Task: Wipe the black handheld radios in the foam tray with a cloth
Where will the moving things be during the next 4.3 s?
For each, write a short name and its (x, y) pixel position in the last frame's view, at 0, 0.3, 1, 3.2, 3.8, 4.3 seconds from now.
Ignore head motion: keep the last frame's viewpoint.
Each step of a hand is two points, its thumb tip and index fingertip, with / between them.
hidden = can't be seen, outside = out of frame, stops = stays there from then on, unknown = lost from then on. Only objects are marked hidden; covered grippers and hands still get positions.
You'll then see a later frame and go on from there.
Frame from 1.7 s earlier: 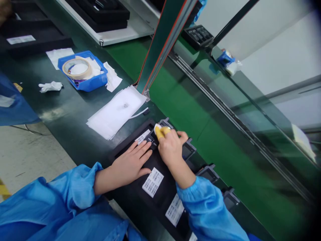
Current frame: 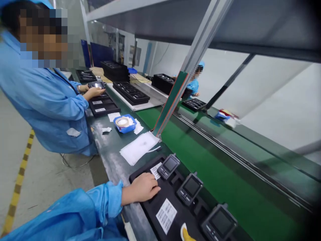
small white wiping cloth: hidden hidden (182, 191) (181, 177) (167, 169) (173, 167)
left hand: (159, 190)/(154, 190) (159, 196)/(154, 194) (161, 187)/(160, 189) (160, 199)/(154, 198) (164, 195)/(165, 182) (164, 194)/(164, 181)

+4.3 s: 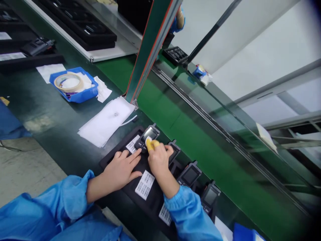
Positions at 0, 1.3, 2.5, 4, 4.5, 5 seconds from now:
small white wiping cloth: (148, 141) (144, 136) (180, 164) (221, 231) stops
black foam tray of screen-up radios: (158, 186) (158, 186) (164, 184) (194, 132) (206, 134) (206, 134)
left hand: (140, 173)/(140, 159) (129, 163)/(127, 171) (133, 162)/(130, 168) (189, 140)/(189, 135) (188, 162)/(192, 157) (109, 162)/(109, 156)
right hand: (153, 149)/(148, 148) (147, 147)/(142, 145) (196, 187)/(187, 179) unknown

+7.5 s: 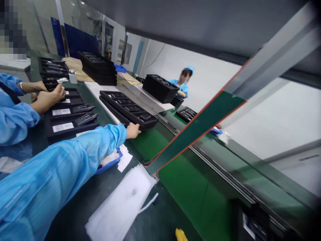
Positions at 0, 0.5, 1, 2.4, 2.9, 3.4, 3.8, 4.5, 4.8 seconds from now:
stacked pair of black foam trays: hidden (146, 122) hidden hidden outside hidden outside hidden hidden

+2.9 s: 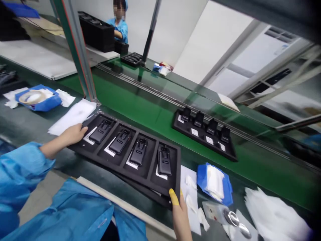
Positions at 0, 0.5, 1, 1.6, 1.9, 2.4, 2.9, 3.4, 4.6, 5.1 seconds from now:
black handheld radio: (164, 161) (164, 161) (164, 161) (164, 161) (164, 161) (165, 165) (156, 154) (155, 154) (161, 161) (159, 161)
black handheld radio: (139, 152) (139, 152) (139, 152) (139, 152) (149, 152) (141, 150) (142, 148) (141, 149) (140, 152) (139, 151)
left hand: (87, 128)/(83, 131) (96, 126)/(90, 127) (88, 129)/(86, 125) (149, 164)/(148, 148) (149, 161)/(144, 145) (147, 160)/(144, 146) (143, 158)/(142, 146) (144, 153)/(144, 145) (144, 174)/(141, 139) (144, 176)/(140, 142)
right hand: (173, 189)/(175, 183) (168, 201)/(179, 194) (173, 192)/(184, 183) (160, 172)/(170, 166) (159, 172)/(170, 168) (159, 168)/(167, 159) (145, 160)/(158, 150) (146, 161)/(160, 150) (164, 167)/(159, 161) (163, 166)/(158, 159)

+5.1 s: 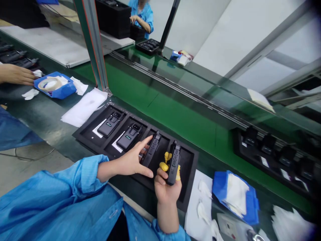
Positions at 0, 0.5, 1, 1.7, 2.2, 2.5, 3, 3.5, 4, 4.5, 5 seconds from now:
black handheld radio: (174, 163) (168, 166) (167, 167) (166, 166) (167, 168) (167, 164) (183, 153) (179, 151) (180, 156) stops
black handheld radio: (151, 150) (144, 150) (143, 147) (138, 149) (126, 140) (136, 139) (160, 139) (160, 139) (158, 141) stops
black handheld radio: (129, 137) (129, 137) (129, 137) (129, 137) (129, 137) (129, 137) (129, 137) (129, 137) (129, 137) (129, 137) (121, 135)
black handheld radio: (109, 125) (109, 125) (109, 125) (109, 125) (109, 125) (109, 125) (109, 125) (109, 125) (109, 125) (101, 115) (76, 115)
left hand: (154, 177)/(151, 137) (147, 164)/(149, 142) (147, 160)/(145, 145) (137, 141)/(143, 142) (133, 142)/(143, 137) (136, 132)/(145, 134) (161, 144)/(160, 128) (161, 144)/(161, 131) (112, 132)/(109, 115) (106, 125)/(106, 112) (89, 122)/(98, 124)
right hand: (176, 168)/(170, 159) (173, 169)/(166, 165) (172, 169)/(165, 166) (172, 169)/(165, 166) (173, 171)/(163, 169) (173, 169)/(164, 168) (186, 154)/(190, 148) (181, 152)/(189, 149) (132, 149)/(139, 142) (121, 140)/(137, 141) (113, 137)/(131, 131)

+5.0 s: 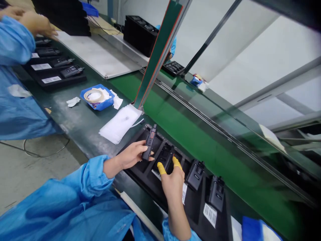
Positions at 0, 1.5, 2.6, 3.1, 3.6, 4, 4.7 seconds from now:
black handheld radio: (165, 159) (195, 173) (188, 179) (189, 182) (187, 185) (188, 187) (188, 188)
black handheld radio: (149, 143) (186, 163) (192, 175) (189, 174) (191, 181) (194, 181) (185, 174)
left hand: (152, 148)/(153, 148) (170, 167)/(174, 153) (183, 197)/(176, 151) (178, 181)/(184, 161) (180, 178)/(187, 166) (180, 176)/(187, 166) (176, 172)/(179, 160)
right hand: (161, 162)/(172, 156) (193, 179)/(220, 175) (194, 185)/(190, 181) (189, 194)/(190, 178) (188, 197)/(190, 177) (181, 199)/(187, 179) (181, 199)/(188, 182)

